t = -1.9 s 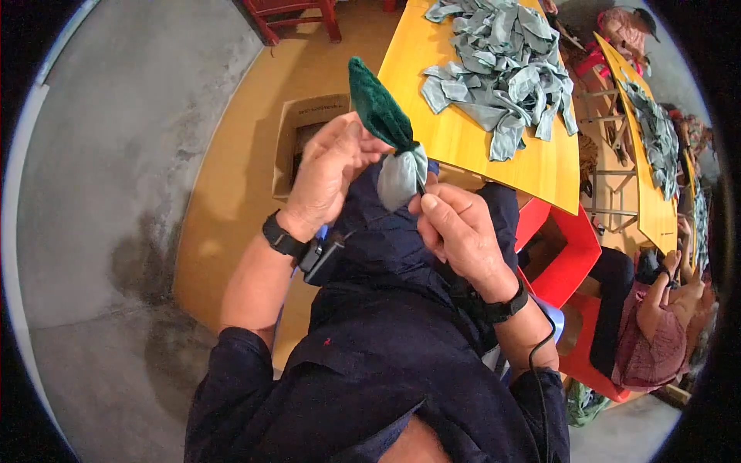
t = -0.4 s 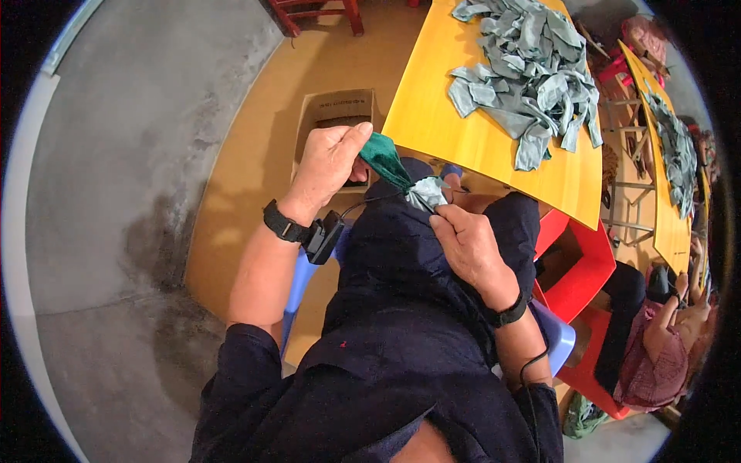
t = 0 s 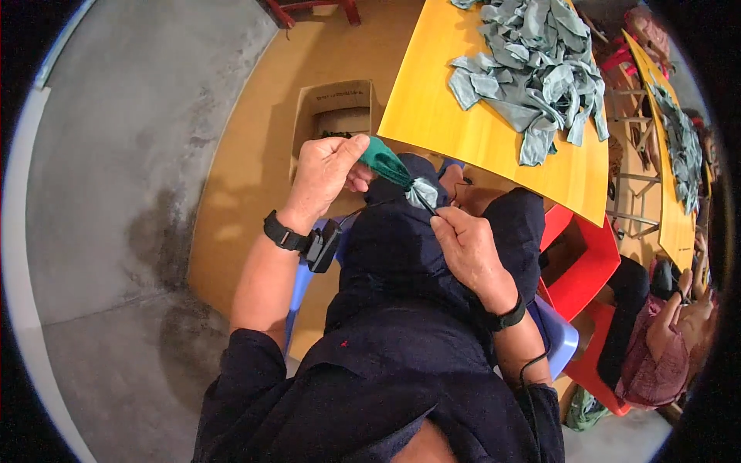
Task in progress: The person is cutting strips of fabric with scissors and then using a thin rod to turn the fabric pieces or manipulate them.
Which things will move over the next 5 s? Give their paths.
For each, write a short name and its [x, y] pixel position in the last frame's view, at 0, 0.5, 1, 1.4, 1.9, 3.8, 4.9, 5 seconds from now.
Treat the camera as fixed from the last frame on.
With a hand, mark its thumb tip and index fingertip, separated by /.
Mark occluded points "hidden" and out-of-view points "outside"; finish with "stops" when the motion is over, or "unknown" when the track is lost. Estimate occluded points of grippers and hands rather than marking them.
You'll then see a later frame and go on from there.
green velvet fabric piece with gray reverse side: [401, 175] [402, 171] [424, 143] [417, 160] [429, 160] [417, 161] stops
thin black rod: [427, 206] [429, 202] [454, 179] [442, 188] [455, 184] [441, 194] hidden hidden
left hand: [362, 138]/[369, 158] [372, 144]/[381, 156] [407, 145]/[413, 154] [391, 129]/[402, 139] [417, 152]/[423, 165] [393, 131]/[415, 134] [401, 148]/[413, 161] [397, 147]/[408, 157]
right hand: [436, 221]/[439, 223] [438, 216]/[447, 222] [462, 196]/[466, 194] [450, 202]/[454, 197] [460, 194]/[467, 199] [446, 204]/[449, 199] [453, 198]/[457, 196] [453, 199]/[457, 197]

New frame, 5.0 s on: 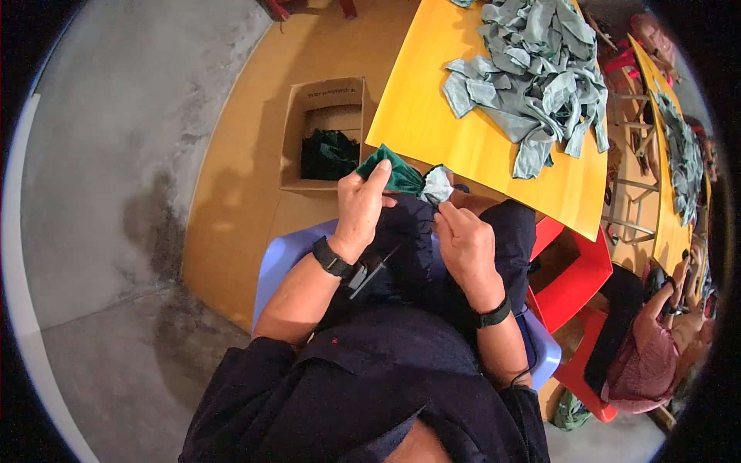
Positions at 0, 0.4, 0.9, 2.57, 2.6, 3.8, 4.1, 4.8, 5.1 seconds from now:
green velvet fabric piece with gray reverse side: [409, 178] [401, 185] [403, 185] [428, 195] [427, 194] [427, 208] [422, 202] [399, 239] [397, 252]
thin black rod: hidden [428, 210] hidden [405, 162] [405, 163] [441, 213] [452, 229] hidden hidden
left hand: [383, 161]/[395, 171] [383, 160]/[394, 162] [384, 159]/[400, 168] [423, 183]/[425, 204] [421, 179]/[426, 201] [395, 178]/[398, 180] [381, 173]/[387, 175] [363, 202]/[375, 183] [354, 204]/[364, 182]
right hand: [440, 217]/[444, 215] [435, 221]/[439, 218] [437, 221]/[442, 219] [443, 205]/[447, 209] [444, 204]/[448, 208] [455, 235]/[448, 239] [455, 238]/[448, 243] [432, 265]/[431, 260] [430, 274]/[428, 269]

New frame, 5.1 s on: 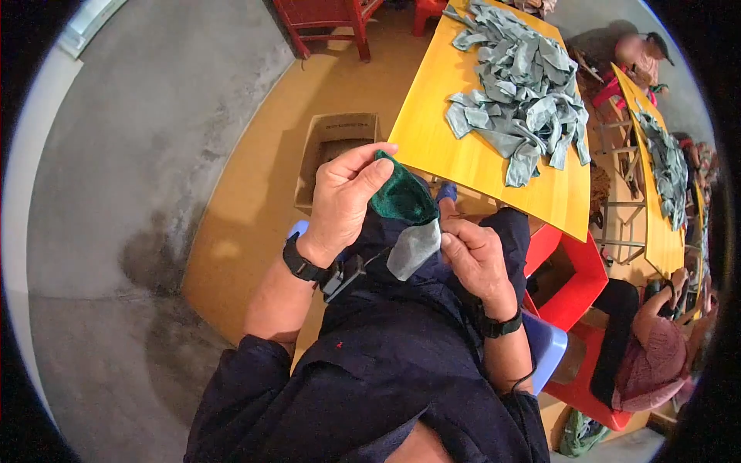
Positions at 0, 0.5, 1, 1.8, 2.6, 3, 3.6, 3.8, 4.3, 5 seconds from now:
green velvet fabric piece with gray reverse side: [416, 212] [421, 211] [412, 201] [414, 194] [410, 194] [413, 197] [414, 197] [414, 194] [414, 196] [402, 188]
left hand: [387, 162]/[393, 151] [400, 168]/[408, 168] [386, 149]/[398, 139] [393, 158]/[398, 158] [378, 148]/[386, 139] [385, 157]/[389, 154] [390, 160]/[391, 144] [381, 147]/[396, 142] [385, 152]/[392, 147] [380, 147]/[384, 149]
right hand: [442, 237]/[440, 237] [447, 237]/[437, 240] [440, 225]/[428, 233] [440, 219]/[431, 227] [436, 226]/[431, 232] [439, 225]/[433, 230] [443, 224]/[440, 235] [445, 221]/[439, 232] [445, 224]/[439, 233] [426, 214]/[419, 221]

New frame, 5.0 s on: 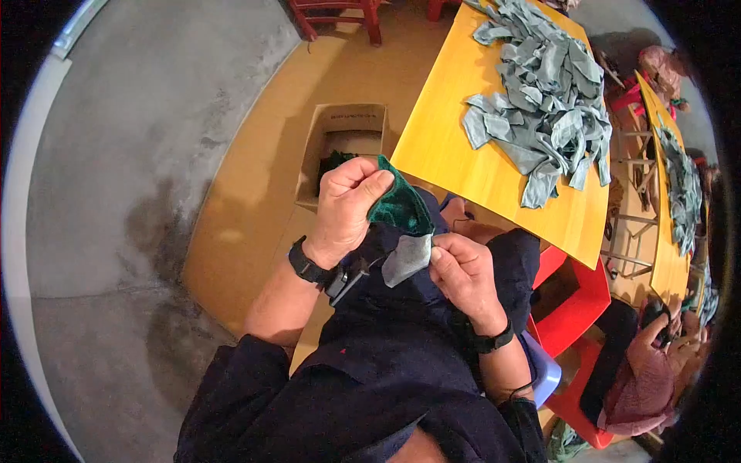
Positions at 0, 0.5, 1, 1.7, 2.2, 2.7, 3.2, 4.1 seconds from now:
green velvet fabric piece with gray reverse side: [409, 222] [415, 227] [421, 218] [443, 177] [429, 181] [451, 187] [454, 179] [446, 179]
thin black rod: hidden hidden [443, 242] [465, 211] [475, 195] [460, 180] [476, 166] [450, 163]
left hand: [386, 175]/[391, 177] [386, 168]/[393, 158] [397, 171]/[409, 173] [438, 202]/[437, 205] [430, 188]/[426, 194] [451, 190]/[450, 195] [435, 183]/[447, 191] [428, 193]/[436, 193]
right hand: [434, 250]/[425, 256] [444, 260]/[441, 265] [444, 253]/[440, 259] [463, 204]/[456, 212] [488, 232]/[485, 239] [449, 215]/[453, 214] [456, 193]/[452, 197] [443, 200]/[442, 203]

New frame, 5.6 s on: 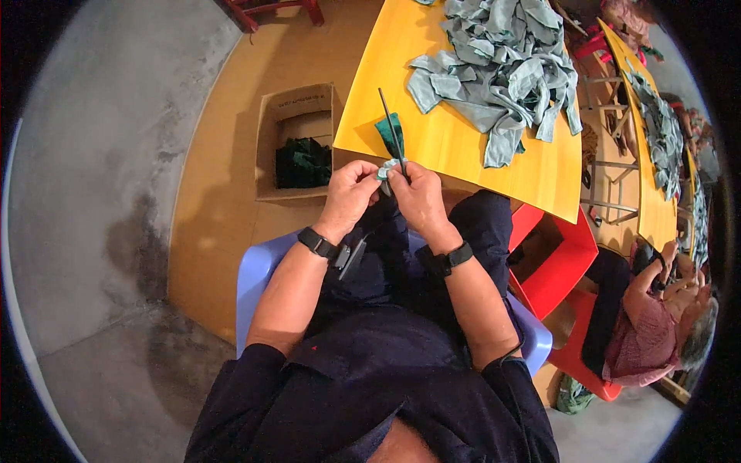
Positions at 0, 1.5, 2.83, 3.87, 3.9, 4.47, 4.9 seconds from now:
green velvet fabric piece with gray reverse side: [390, 150] [401, 147] [376, 145] [385, 155] [386, 156] [408, 157] [419, 170]
thin black rod: [394, 133] [388, 132] [414, 205] [398, 224] [399, 224] [412, 246] [411, 247]
left hand: [380, 175]/[382, 177] [381, 171]/[382, 173] [380, 172]/[384, 165] [394, 168]/[400, 174] [395, 171]/[402, 177] [419, 199]/[422, 204] [420, 207]/[423, 212]
right hand: [390, 173]/[391, 178] [390, 175]/[396, 177] [431, 228]/[433, 234] [396, 240]/[397, 257] [394, 243]/[396, 260] [429, 173]/[417, 197] [429, 206]/[427, 211]

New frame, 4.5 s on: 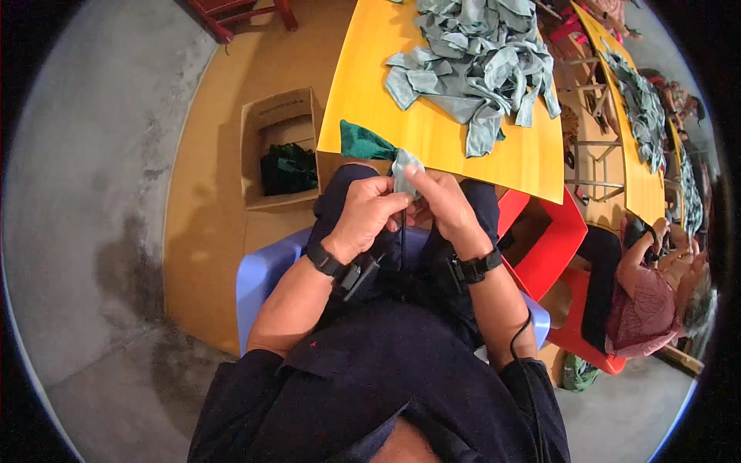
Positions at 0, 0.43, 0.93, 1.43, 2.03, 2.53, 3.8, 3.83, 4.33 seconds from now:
green velvet fabric piece with gray reverse side: [391, 154] [403, 166] [418, 170] [411, 166] [410, 175] [405, 178] [387, 206] [384, 203] [357, 160]
thin black rod: [403, 241] [401, 242] [404, 246] [409, 249] [410, 248] [405, 250] [389, 250] [390, 250] [379, 199]
left hand: [405, 194]/[409, 199] [407, 202]/[410, 207] [404, 183]/[413, 197] [419, 205]/[422, 210] [418, 207]/[419, 214] [412, 195]/[420, 205] [396, 195]/[406, 195] [393, 191]/[403, 193] [383, 169]/[390, 178]
right hand: [413, 168]/[403, 192] [415, 200]/[414, 205] [413, 212]/[412, 211] [428, 172]/[417, 186] [420, 193]/[415, 204] [411, 209]/[417, 224] [398, 212]/[391, 232] [399, 215]/[391, 234] [384, 205]/[382, 219]

